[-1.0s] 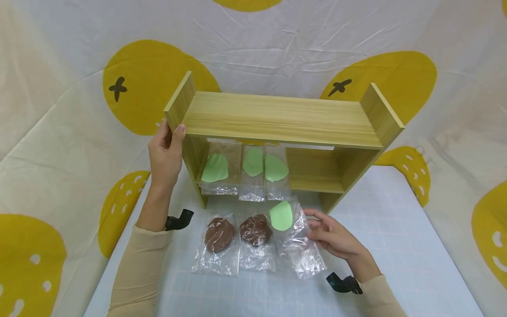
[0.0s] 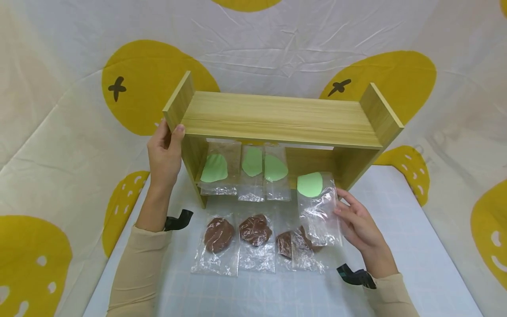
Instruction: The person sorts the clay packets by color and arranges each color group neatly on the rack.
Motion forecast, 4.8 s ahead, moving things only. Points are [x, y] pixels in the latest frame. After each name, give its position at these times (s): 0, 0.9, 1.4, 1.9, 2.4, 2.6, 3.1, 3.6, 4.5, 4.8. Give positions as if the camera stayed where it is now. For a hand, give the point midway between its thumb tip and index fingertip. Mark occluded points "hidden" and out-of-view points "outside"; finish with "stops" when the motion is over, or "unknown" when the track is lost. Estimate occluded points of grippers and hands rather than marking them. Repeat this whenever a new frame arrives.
green clay packet: [317, 207] [312, 193] [310, 189] [307, 177] stops
right hand: [333, 201] [326, 198] [325, 198] [324, 200] [328, 200] [329, 200] [328, 206] [325, 214] [331, 221] [334, 226]

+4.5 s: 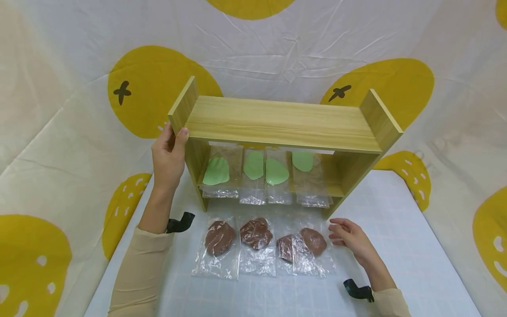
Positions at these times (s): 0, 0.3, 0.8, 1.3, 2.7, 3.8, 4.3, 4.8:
oval brown clay packet: [313, 246] [313, 246] [313, 246] [313, 245] [313, 240] [299, 243] [290, 249] [290, 238]
right hand: [332, 225] [335, 229] [331, 234] [326, 237] [324, 239] [314, 242] [307, 248] [309, 232]

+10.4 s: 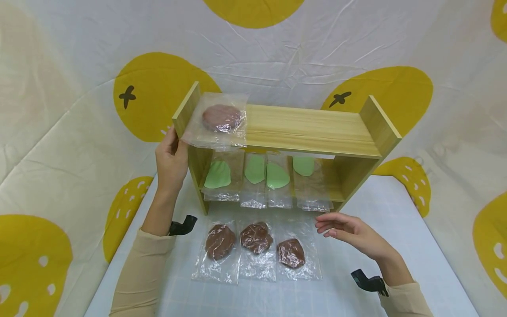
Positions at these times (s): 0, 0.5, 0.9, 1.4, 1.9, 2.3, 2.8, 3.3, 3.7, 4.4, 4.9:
right hand: [325, 228] [324, 231] [326, 233] [320, 234] [316, 234] [311, 239] [308, 245] [309, 243] [307, 245] [306, 243] [299, 242]

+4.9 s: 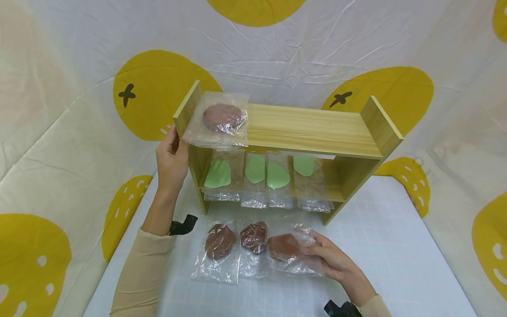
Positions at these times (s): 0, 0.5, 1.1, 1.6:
angular brown clay packet: [289, 247] [281, 253] [284, 252] [294, 212]
right hand: [299, 243] [291, 249] [300, 244] [315, 207]

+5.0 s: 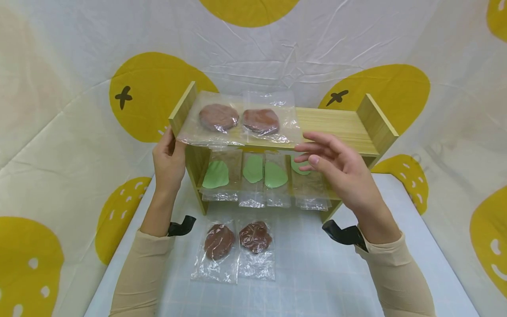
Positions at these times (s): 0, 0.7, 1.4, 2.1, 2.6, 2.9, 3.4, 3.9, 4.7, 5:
right hand: [306, 147] [293, 197] [279, 234] [279, 233] [274, 233] [271, 232] [270, 234] [269, 232] [262, 239] [263, 240]

